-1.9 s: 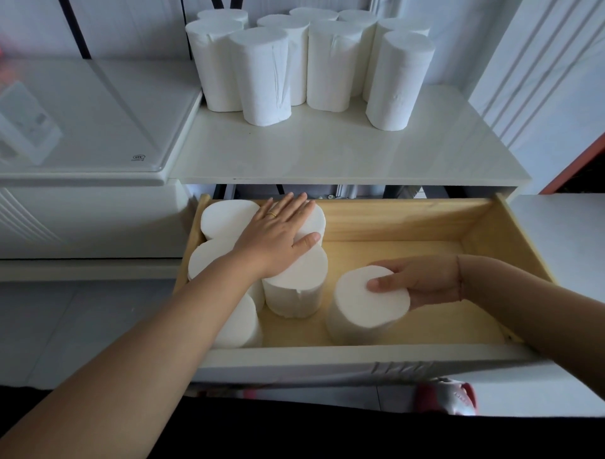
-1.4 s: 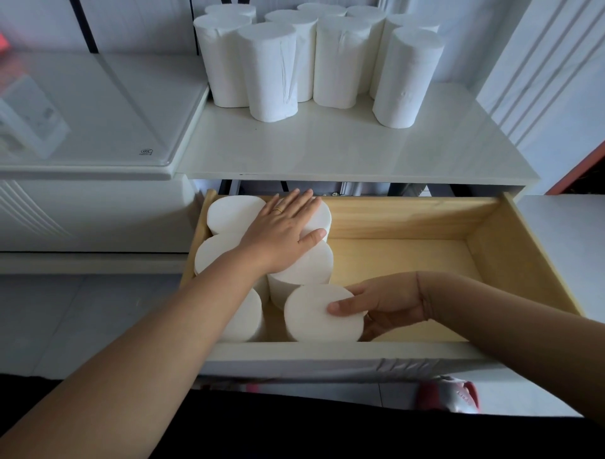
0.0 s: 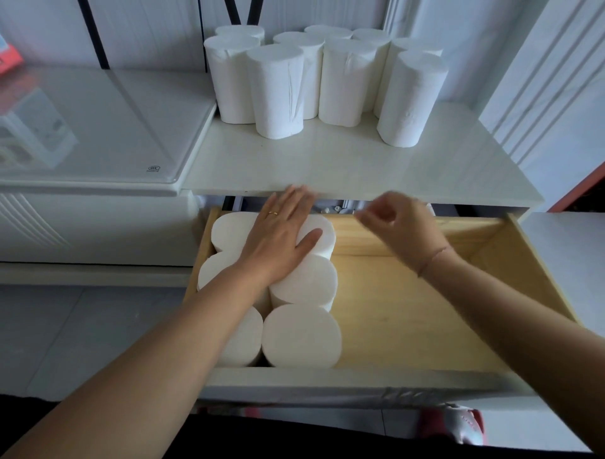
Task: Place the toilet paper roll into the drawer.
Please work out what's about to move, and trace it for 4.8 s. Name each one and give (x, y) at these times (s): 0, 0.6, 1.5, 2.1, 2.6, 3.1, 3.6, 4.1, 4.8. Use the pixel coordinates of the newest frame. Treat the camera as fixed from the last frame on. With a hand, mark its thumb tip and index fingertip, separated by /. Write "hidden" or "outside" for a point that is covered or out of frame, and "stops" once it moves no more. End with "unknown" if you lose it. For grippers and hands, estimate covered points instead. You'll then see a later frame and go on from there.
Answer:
white toilet paper roll: (411, 99) (411, 97) (368, 116) (390, 171) (379, 256) (378, 268) (375, 272) (361, 255) (362, 253)
left hand: (316, 225)/(310, 186) (306, 220)/(296, 181) (308, 223)/(296, 181) (327, 241)/(321, 198) (336, 254)/(330, 211) (334, 254)/(330, 211) (345, 249)/(339, 211) (345, 245)/(342, 209) (335, 210)/(328, 179)
right hand: (354, 212)/(367, 217) (389, 114)/(421, 105) (348, 126)/(385, 96) (366, 199)/(393, 149) (369, 281)/(378, 223) (371, 298)/(390, 240) (381, 248)/(385, 254) (363, 241)/(364, 254) (376, 215)/(400, 209)

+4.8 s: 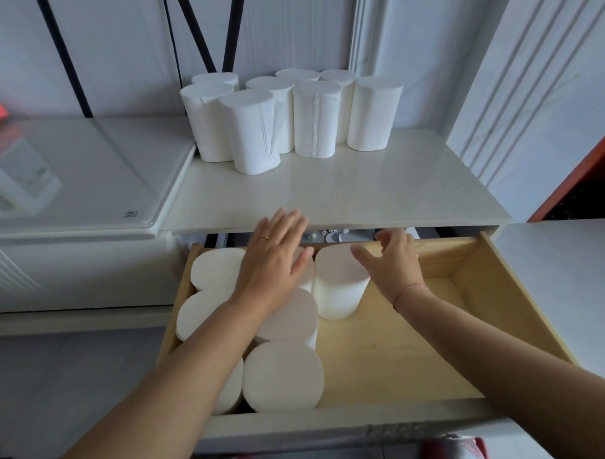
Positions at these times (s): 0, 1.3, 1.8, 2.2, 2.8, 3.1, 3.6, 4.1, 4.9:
white toilet paper roll: (251, 132) (255, 131) (303, 163) (385, 201) (404, 281) (401, 286) (397, 287) (382, 315) (350, 321)
left hand: (310, 242)/(303, 212) (279, 236)/(260, 204) (291, 242)/(267, 205) (338, 279)/(331, 238) (340, 282)/(337, 243) stops
right hand: (352, 243)/(376, 235) (236, 146)/(283, 119) (284, 184)/(319, 152) (362, 232)/(390, 186) (400, 314)/(403, 246) (395, 319)/(401, 251) (408, 265)/(395, 259) (386, 296)/(388, 302) (354, 305)/(358, 323)

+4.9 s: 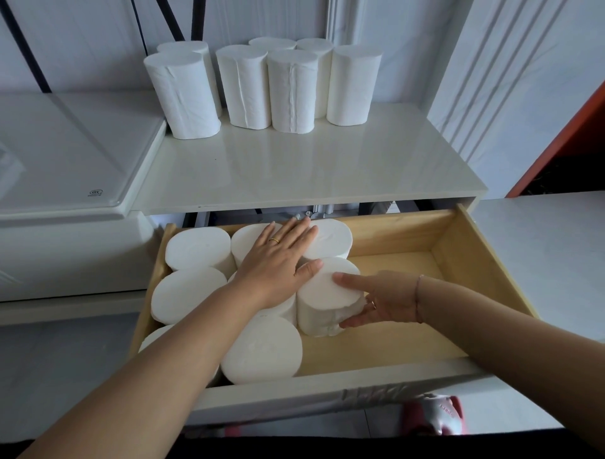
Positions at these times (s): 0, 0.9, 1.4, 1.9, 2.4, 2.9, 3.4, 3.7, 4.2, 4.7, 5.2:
white toilet paper roll: (293, 91) (293, 91) (293, 91) (284, 91) (309, 122) (376, 168) (394, 248) (394, 261) (395, 260) (407, 315) (361, 339)
left hand: (319, 255)/(315, 218) (288, 219)/(276, 186) (260, 207)/(244, 175) (261, 206)/(245, 176) (272, 213)/(249, 178) (314, 249)/(310, 212) (315, 251)/(312, 215) (316, 251)/(311, 215) (313, 250)/(318, 219) (328, 270)/(330, 227) (328, 270)/(330, 227)
right hand: (333, 279)/(339, 297) (306, 211)/(322, 182) (281, 114)/(315, 98) (270, 109)/(300, 92) (297, 151)/(313, 118) (366, 208)/(359, 169) (394, 282)/(383, 244) (401, 292)/(388, 255) (399, 228)/(388, 234) (407, 292)/(393, 291) (365, 322)/(356, 328)

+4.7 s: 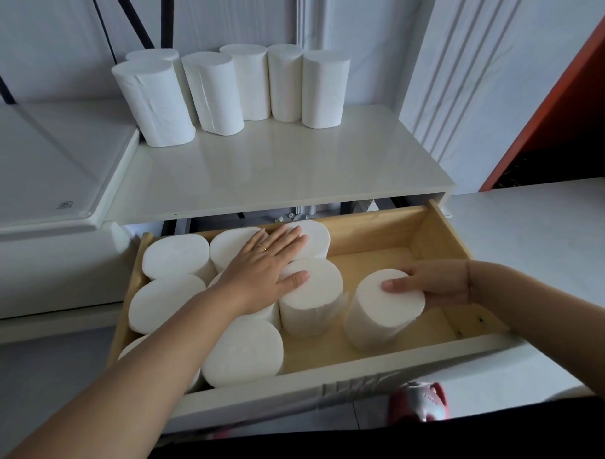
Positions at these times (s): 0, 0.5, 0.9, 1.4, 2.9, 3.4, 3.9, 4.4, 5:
white toilet paper roll: (384, 309) (341, 335) (324, 338) (320, 339) hidden (321, 335) stops
white toilet paper roll: (154, 102) (154, 102) (154, 102) (154, 102) (155, 101) (169, 112) (238, 146) (339, 180) (368, 228)
left hand: (305, 270)/(307, 228) (305, 270)/(306, 228) (306, 269)/(306, 227) (308, 266)/(304, 225) (200, 200)/(176, 178) (204, 201)/(176, 180) (219, 205)/(195, 182) (299, 249)/(292, 209) (331, 243)/(324, 213)
right hand: (383, 286)/(371, 286) (344, 318)/(337, 324) (334, 329)/(333, 343) (326, 320)/(333, 333) (147, 120)/(184, 99) (157, 134)/(186, 108) (228, 178)/(242, 145) (323, 218)/(327, 180) (368, 261)/(358, 224)

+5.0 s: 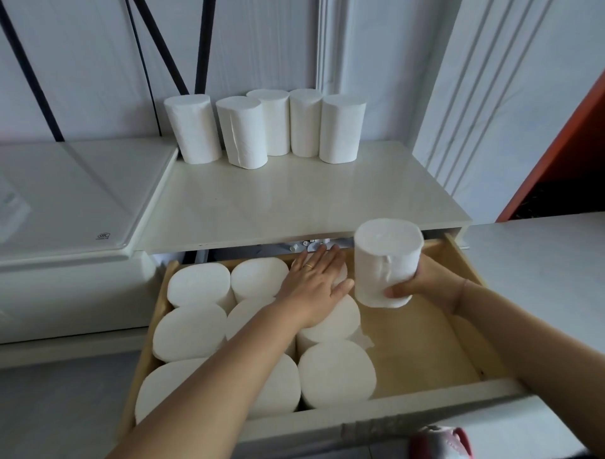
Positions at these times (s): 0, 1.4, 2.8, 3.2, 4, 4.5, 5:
white toilet paper roll: (386, 263) (374, 283) stops
white toilet paper roll: (243, 133) (243, 133) (243, 133) (243, 133) (239, 132) (257, 153) (311, 185)
left hand: (348, 276)/(342, 246) (360, 274)/(356, 243) (250, 208)/(237, 184) (220, 207)/(207, 186) (224, 211)/(212, 192) (222, 211)/(212, 193) (278, 241)/(265, 214)
right hand: (386, 296)/(375, 258) (371, 266)/(370, 281) (265, 192)/(282, 171) (213, 155)/(242, 133) (224, 148)/(252, 134) (246, 173)/(268, 151) (299, 216)/(313, 181)

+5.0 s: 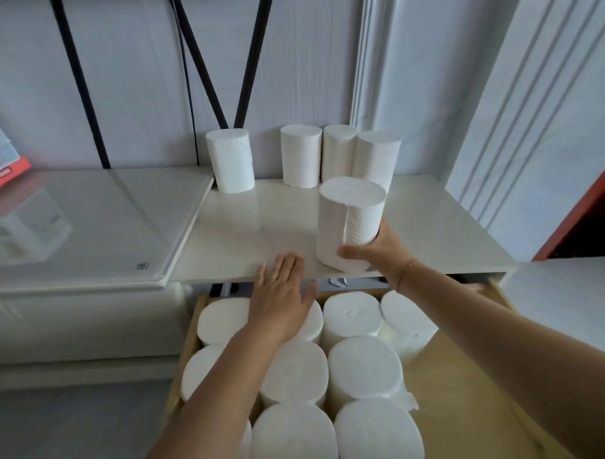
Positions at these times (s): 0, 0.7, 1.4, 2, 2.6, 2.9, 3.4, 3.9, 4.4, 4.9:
white toilet paper roll: (349, 223) (501, 274) (482, 332) (468, 347) (465, 349) (469, 350) (473, 379) (439, 374) (433, 374) (432, 374)
left hand: (312, 278)/(299, 249) (421, 330)/(412, 291) (417, 329)/(410, 291) (424, 335)/(408, 289) (421, 336)/(406, 290) (423, 333)/(414, 293) (422, 332)/(414, 293) (423, 330)/(414, 293) (419, 333)/(413, 291) (390, 292)/(370, 253)
right hand: (337, 254)/(350, 218) (486, 311)/(483, 258) (482, 371)/(465, 304) (476, 385)/(462, 338) (473, 381)/(459, 326) (468, 312)/(459, 315) (468, 347)/(461, 366) (438, 355)/(431, 359) (421, 348)/(420, 354) (404, 283)/(425, 262)

